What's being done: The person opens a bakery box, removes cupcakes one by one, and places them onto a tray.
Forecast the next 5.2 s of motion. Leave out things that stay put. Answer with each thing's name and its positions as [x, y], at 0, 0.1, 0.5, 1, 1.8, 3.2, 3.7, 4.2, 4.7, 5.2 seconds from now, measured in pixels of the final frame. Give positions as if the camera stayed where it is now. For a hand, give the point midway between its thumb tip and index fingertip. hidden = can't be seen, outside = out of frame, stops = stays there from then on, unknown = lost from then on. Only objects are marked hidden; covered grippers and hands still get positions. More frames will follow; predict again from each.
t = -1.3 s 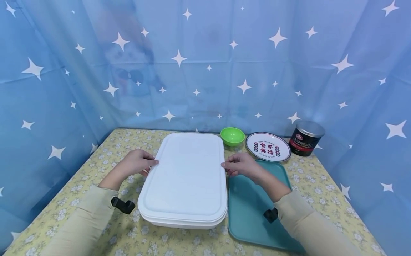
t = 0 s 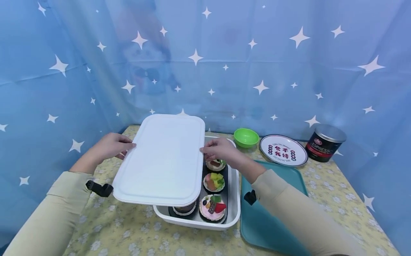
white box lid: [164, 156] [158, 157] [136, 155] [131, 161] [129, 171] stops
cream cupcake with berries and wafer: [216, 164] [216, 164] [216, 164] [216, 164] [216, 164] [216, 164] [218, 164] [220, 164] [223, 159] [235, 153]
left hand: [140, 145] [133, 144] [113, 143] [109, 150] [117, 147] [179, 153] [180, 158] stops
right hand: [207, 151] [200, 152] [178, 151] [169, 153] [172, 148] [220, 161] [220, 165] [219, 165] [221, 158] [232, 152]

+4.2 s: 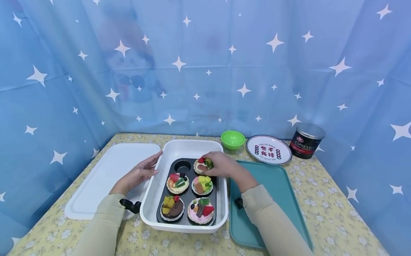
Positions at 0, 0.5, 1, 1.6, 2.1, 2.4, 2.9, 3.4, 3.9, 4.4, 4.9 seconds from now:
cream cupcake with berries and wafer: [204, 166] [206, 161] [217, 153] [234, 154] [245, 157] [244, 161] [244, 162] [243, 162] stops
right hand: [206, 167] [207, 160] [217, 154] [236, 154] [247, 156] [246, 160] [247, 161] [246, 162] [245, 159] [230, 163] [209, 185]

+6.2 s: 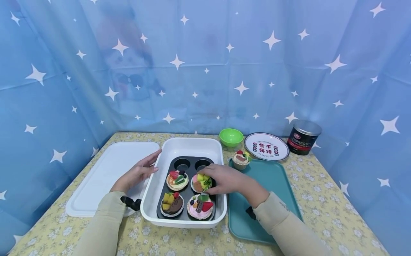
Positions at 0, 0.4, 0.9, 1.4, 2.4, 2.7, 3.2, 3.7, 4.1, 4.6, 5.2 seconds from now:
brown cupcake with yellow and green fruit: [202, 183] [201, 183] [202, 181] [202, 180] [225, 159] [235, 154] [247, 153] [258, 152] [261, 157] [264, 161] [264, 162]
right hand: [206, 183] [206, 183] [206, 182] [207, 181] [229, 162] [238, 156] [251, 155] [262, 153] [266, 157] [269, 160] [269, 162]

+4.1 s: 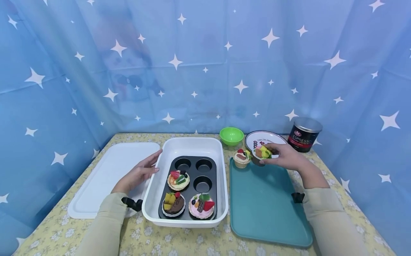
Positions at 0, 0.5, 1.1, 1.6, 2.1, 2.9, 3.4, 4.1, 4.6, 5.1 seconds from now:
right hand: [267, 155] [269, 158] [269, 160] [269, 159] [267, 155] [234, 153] [193, 170] [182, 181] stops

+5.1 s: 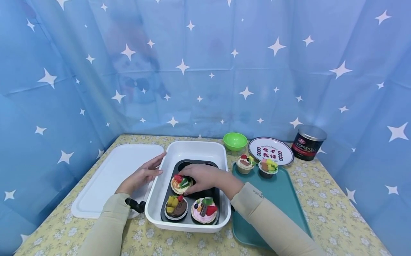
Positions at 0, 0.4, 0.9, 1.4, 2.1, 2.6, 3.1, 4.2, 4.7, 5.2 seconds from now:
cream cupcake with red and green fruit: [182, 184] [182, 184] [181, 185] [181, 183] [183, 179] [188, 175] [198, 172] [225, 170] [239, 166] [244, 176]
right hand: [185, 185] [185, 185] [185, 185] [185, 184] [187, 180] [193, 177] [203, 173] [231, 171] [243, 169] [249, 174]

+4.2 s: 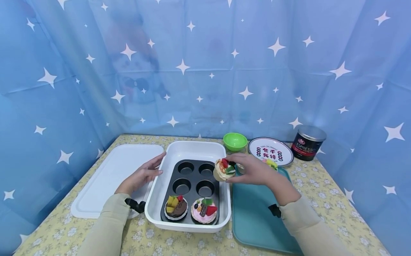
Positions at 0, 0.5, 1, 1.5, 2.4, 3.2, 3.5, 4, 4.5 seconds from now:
cream cupcake with red and green fruit: [225, 170] [240, 166] [244, 176] [246, 180] stops
right hand: [231, 171] [243, 169] [249, 174] [250, 179] [251, 179] [249, 176] [249, 175] [241, 174] [231, 177]

